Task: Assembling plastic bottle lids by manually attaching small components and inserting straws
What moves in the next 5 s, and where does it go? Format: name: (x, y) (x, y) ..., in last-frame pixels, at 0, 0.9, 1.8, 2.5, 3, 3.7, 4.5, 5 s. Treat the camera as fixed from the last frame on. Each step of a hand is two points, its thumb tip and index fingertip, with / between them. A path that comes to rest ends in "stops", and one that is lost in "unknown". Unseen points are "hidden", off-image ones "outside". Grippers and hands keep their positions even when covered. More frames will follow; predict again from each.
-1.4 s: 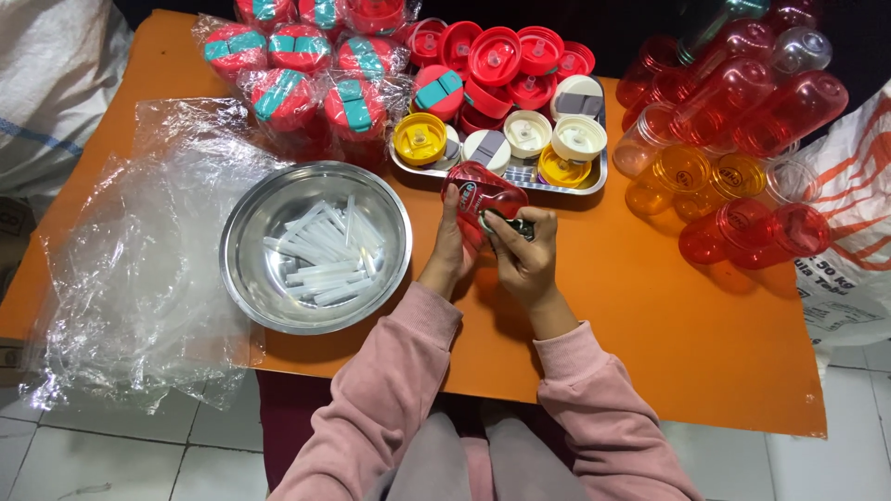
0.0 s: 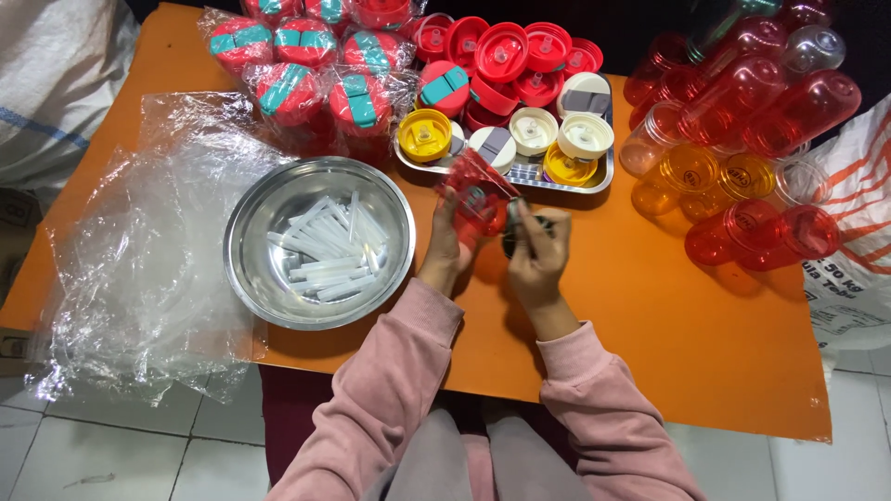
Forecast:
translucent red plastic bottle: (477, 195) (501, 209) (509, 195) (493, 201) (503, 190) (504, 217) (501, 202) (507, 214)
black and white patterned cloth: (521, 231) (534, 232) (526, 235) (529, 234) (525, 236) (557, 220) (528, 227) (546, 238)
left hand: (450, 186)/(465, 176) (509, 232)/(479, 185) (487, 206)/(490, 187) (447, 180)/(484, 177) (472, 193)/(478, 168) (472, 185)/(504, 196) (517, 238)/(486, 184) (521, 256)/(499, 189)
right hand: (522, 224)/(519, 203) (549, 211)/(530, 198) (546, 212)/(539, 192) (543, 218)/(528, 204) (548, 217)/(545, 190) (559, 209)/(539, 195) (536, 213)/(523, 193) (557, 226)/(553, 210)

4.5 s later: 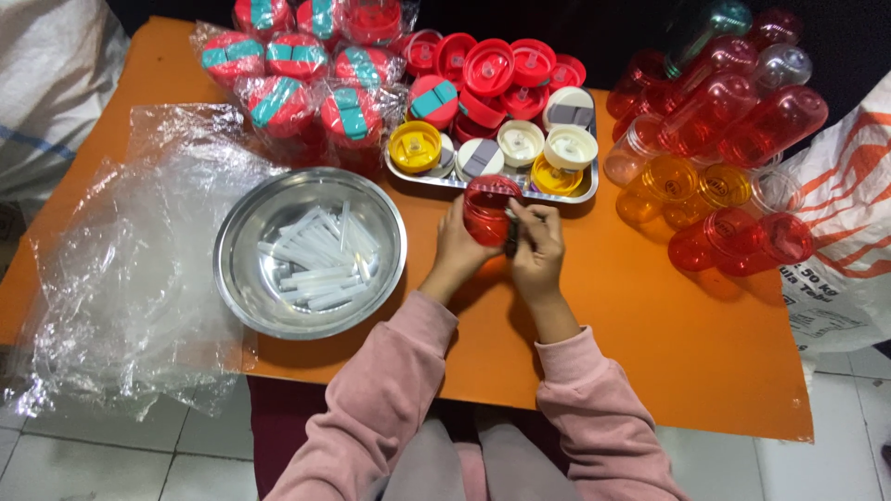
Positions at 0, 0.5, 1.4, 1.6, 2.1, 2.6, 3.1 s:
translucent red plastic bottle: (490, 210) (496, 222) (492, 228) stops
black and white patterned cloth: (517, 234) (534, 245) (523, 249) (525, 251) (532, 259) stops
bunch of white plastic straws: (322, 259) (322, 259) (322, 259) (322, 259) (322, 259) (322, 250) (307, 245)
left hand: (506, 246)/(475, 193) (510, 264)/(487, 198) (503, 270)/(470, 206) (497, 278)/(457, 213) (423, 311)/(427, 300) (339, 282)/(320, 259) (335, 271)/(316, 253)
right hand: (524, 221)/(511, 201) (545, 234)/(541, 218) (521, 222)/(522, 221) (539, 213)/(535, 219) (428, 258)/(421, 267) (342, 282)/(345, 232) (334, 271)/(321, 224)

